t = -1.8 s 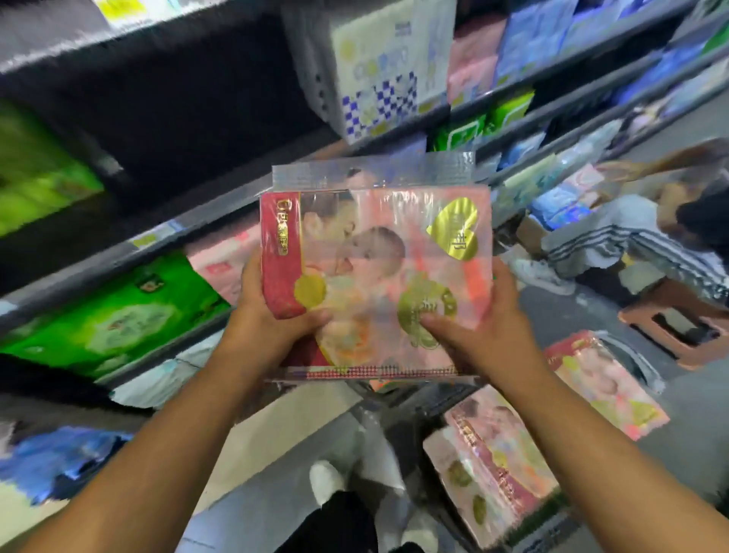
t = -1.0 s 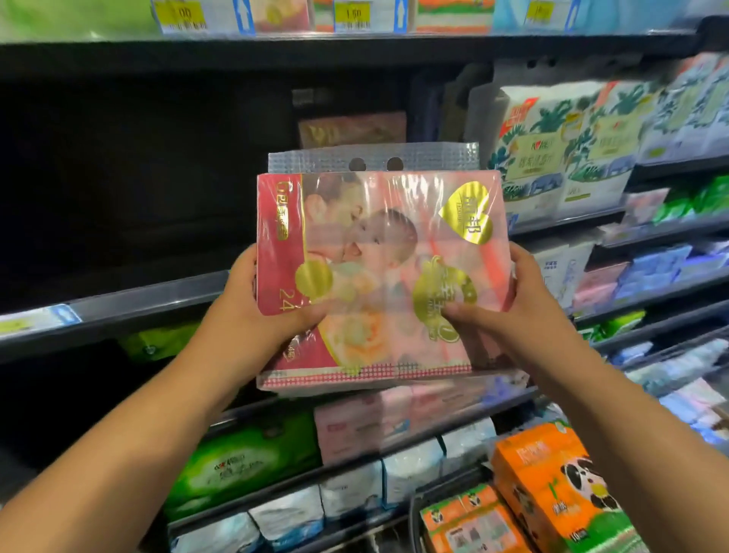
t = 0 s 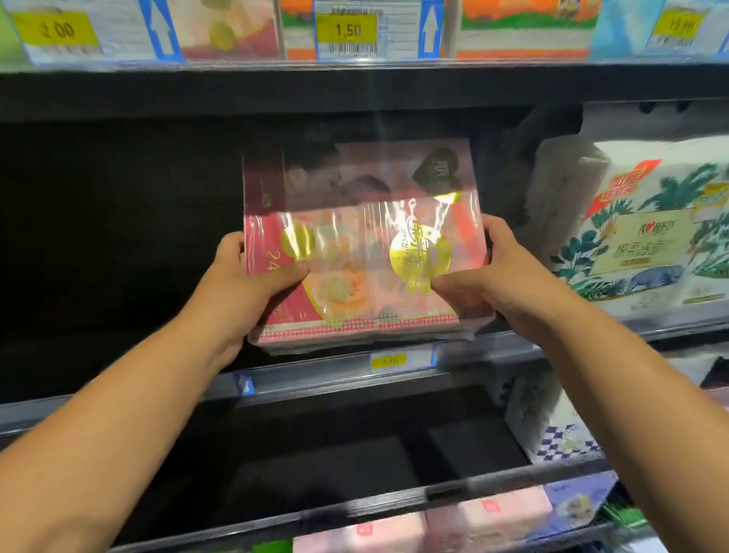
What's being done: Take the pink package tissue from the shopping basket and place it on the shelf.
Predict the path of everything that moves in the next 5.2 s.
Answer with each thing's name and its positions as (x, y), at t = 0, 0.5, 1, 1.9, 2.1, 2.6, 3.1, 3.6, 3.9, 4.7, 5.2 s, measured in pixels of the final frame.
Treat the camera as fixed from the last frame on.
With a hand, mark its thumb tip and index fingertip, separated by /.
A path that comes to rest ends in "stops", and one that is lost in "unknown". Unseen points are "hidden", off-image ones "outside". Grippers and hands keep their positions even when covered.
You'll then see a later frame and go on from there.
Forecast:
pink tissue pack with baby picture: (364, 242) (369, 239) (371, 229) (380, 225) (381, 226) (386, 244) stops
left hand: (312, 261)/(277, 241) (329, 293)/(314, 274) (341, 275)/(304, 230) (334, 300)/(334, 238) (335, 305)/(337, 239) (353, 311)/(343, 251) (371, 446)/(386, 357) outside outside outside outside
right hand: (435, 283)/(456, 225) (413, 279)/(441, 248) (429, 267)/(450, 265) (396, 291)/(400, 268) (396, 294)/(402, 272) (397, 295)/(413, 257) (420, 448)/(456, 387) outside unknown

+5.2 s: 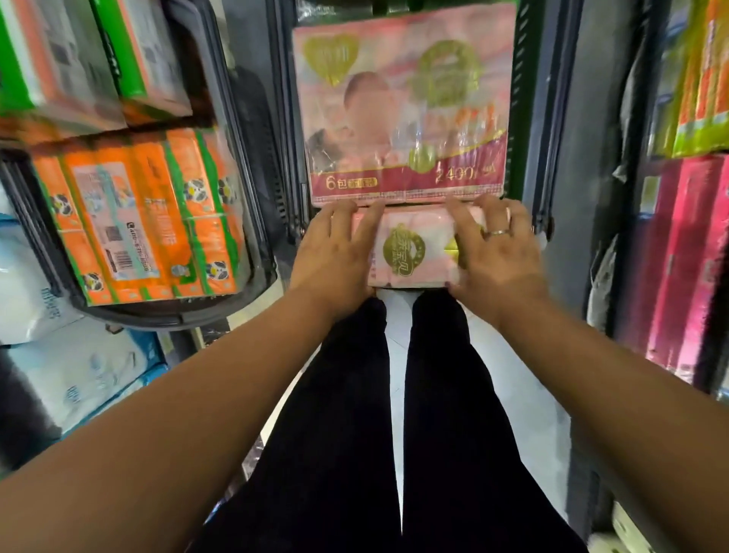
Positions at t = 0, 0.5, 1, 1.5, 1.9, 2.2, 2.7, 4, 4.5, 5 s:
pink tissue pack with baby picture: (412, 246) (417, 251) (417, 249) (401, 213) (415, 194) (408, 190) (402, 233) hidden hidden hidden
left hand: (377, 282)/(371, 200) (370, 277)/(369, 209) (370, 290)/(354, 191) (408, 273)/(386, 146) (401, 261)/(365, 131) (367, 224)/(328, 131) (304, 251)/(310, 221) unknown
right hand: (451, 283)/(457, 201) (454, 287)/(462, 207) (458, 284)/(467, 186) (427, 259)/(441, 155) (432, 264)/(578, 128) (443, 245)/(581, 158) (454, 257)/(539, 183) unknown

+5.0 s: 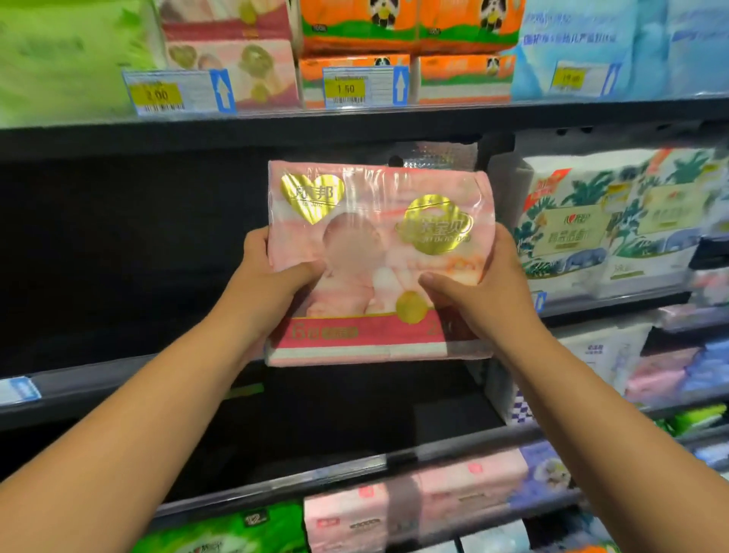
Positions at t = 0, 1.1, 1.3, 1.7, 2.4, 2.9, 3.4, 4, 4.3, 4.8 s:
pink tissue pack with baby picture: (382, 262) (367, 249) (370, 247) (377, 244) (388, 238) stops
left hand: (323, 253)/(286, 224) (337, 261)/(332, 254) (340, 258)/(338, 255) (348, 257)/(348, 252) (366, 269)/(359, 241) (395, 307)/(387, 259) (463, 479)/(472, 401) outside outside outside
right hand: (422, 273)/(472, 218) (410, 265)/(433, 238) (411, 262)/(432, 240) (420, 259)/(441, 241) (421, 277)/(434, 252) (421, 296)/(432, 266) (495, 475)/(518, 425) outside unknown

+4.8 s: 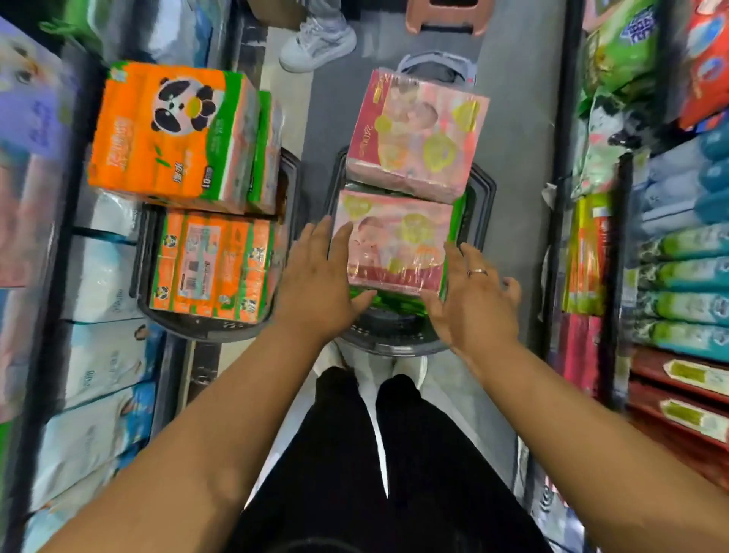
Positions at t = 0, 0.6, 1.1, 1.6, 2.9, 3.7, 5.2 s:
pink tissue pack with baby picture: (393, 242) (395, 245) (395, 259) (319, 259) hidden hidden hidden
left hand: (374, 287)/(343, 222) (378, 258)/(340, 225) (361, 265)/(328, 243) (252, 329)/(186, 310) unknown
right hand: (425, 282)/(452, 235) (408, 265)/(450, 248) (394, 275)/(426, 261) (324, 321)/(358, 266) unknown

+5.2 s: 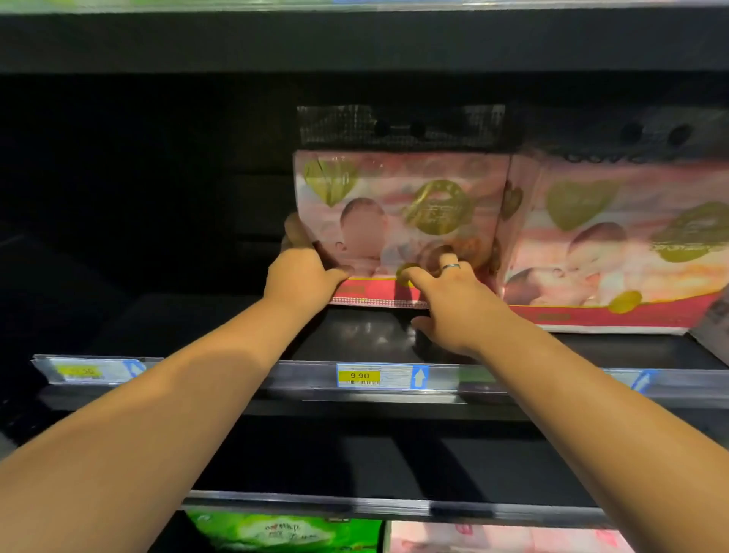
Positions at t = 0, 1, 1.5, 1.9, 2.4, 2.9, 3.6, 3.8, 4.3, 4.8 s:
pink tissue pack with baby picture: (399, 226) (391, 212) (378, 209) (387, 198) (389, 197) (388, 197) (377, 207) stops
left hand: (349, 267)/(314, 249) (344, 245)/(305, 212) (335, 243)/(291, 207) (353, 270)/(341, 210) (340, 267)/(346, 213) (354, 268)/(355, 221) (454, 379)/(475, 310) (566, 491)/(592, 405) outside unknown
right hand: (411, 312)/(402, 267) (402, 289)/(408, 263) (397, 280)/(412, 279) (399, 280)/(399, 229) (407, 273)/(396, 228) (390, 278)/(392, 240) (491, 379)/(518, 338) (630, 515)/(665, 456) unknown

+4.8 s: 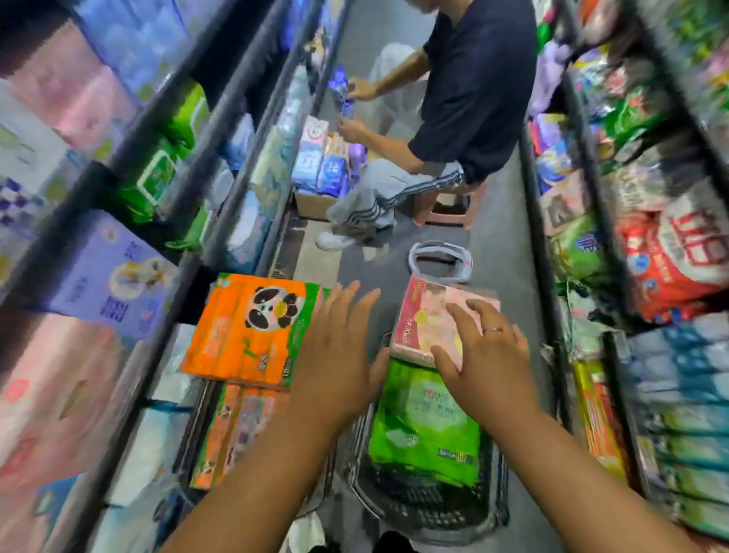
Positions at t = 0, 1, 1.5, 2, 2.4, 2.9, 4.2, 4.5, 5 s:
pink tissue pack with baby picture: (442, 323) (447, 328) (438, 367) (351, 450) outside hidden hidden hidden hidden
left hand: (393, 346)/(374, 292) (426, 345)/(407, 327) (410, 395)/(378, 372) (306, 528)/(230, 486) outside unknown
right hand: (436, 353)/(451, 314) (458, 359)/(484, 344) (462, 411)/(493, 374) (401, 525)/(437, 433) outside unknown

